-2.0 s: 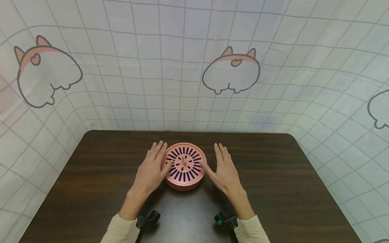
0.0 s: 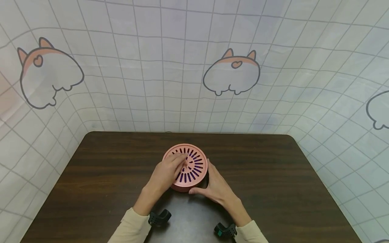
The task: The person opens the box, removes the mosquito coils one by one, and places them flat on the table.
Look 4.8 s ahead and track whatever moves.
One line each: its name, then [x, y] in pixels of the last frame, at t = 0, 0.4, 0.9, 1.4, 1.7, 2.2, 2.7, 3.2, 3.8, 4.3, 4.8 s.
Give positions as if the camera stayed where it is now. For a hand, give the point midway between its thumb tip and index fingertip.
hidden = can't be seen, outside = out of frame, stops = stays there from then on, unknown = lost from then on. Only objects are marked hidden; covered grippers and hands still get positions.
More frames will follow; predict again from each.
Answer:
pink slotted round lid: [185, 165] [185, 165] [186, 165] [186, 165] [185, 165] [180, 163] [172, 158] [161, 155] [145, 153] [136, 156] [131, 159]
left hand: [186, 158] [187, 158] [186, 158] [186, 158] [186, 158] [181, 155] [171, 151] [160, 148] [145, 146] [136, 149] [131, 152]

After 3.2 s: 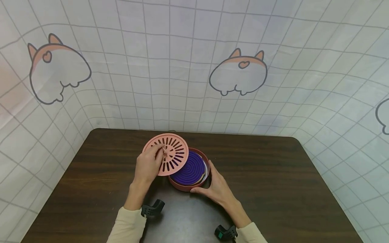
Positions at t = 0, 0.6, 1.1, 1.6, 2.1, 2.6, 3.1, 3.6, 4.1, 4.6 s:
pink slotted round lid: [166, 154] [150, 152] [141, 154] [136, 157] [135, 160] stops
left hand: [165, 147] [150, 144] [140, 147] [136, 150] [134, 152] [135, 154] [135, 154] [133, 151] [131, 147] [130, 145]

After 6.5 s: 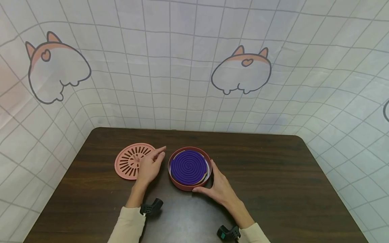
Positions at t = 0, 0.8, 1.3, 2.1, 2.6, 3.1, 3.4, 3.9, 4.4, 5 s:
left hand: [166, 148] [171, 151] stops

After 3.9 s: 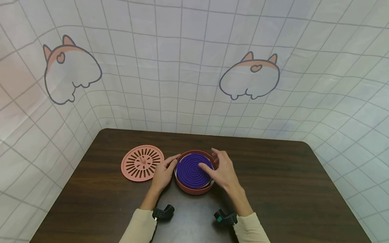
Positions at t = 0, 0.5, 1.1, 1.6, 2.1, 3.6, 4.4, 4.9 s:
purple spiral mosquito coil: [194, 171] [194, 171] [194, 171] [195, 170] [195, 171] [196, 171] [202, 162] [209, 155]
right hand: [205, 155] [204, 158] [205, 159] [205, 160] [205, 159] [205, 165] [212, 158] [219, 153]

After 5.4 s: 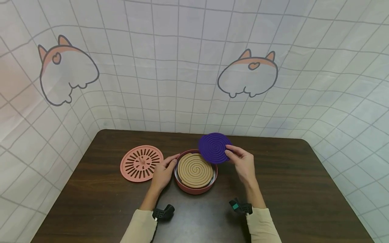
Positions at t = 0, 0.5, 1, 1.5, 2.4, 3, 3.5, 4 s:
purple spiral mosquito coil: [215, 148] [220, 145] [224, 144] stops
right hand: [224, 148] [228, 145] [230, 144] [230, 144] [231, 145] [231, 147] [234, 144] [233, 143]

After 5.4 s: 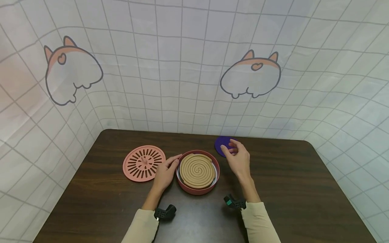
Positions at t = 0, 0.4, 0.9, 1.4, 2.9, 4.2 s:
right hand: [224, 142] [218, 144] [211, 147] [206, 152] [205, 158] [208, 163]

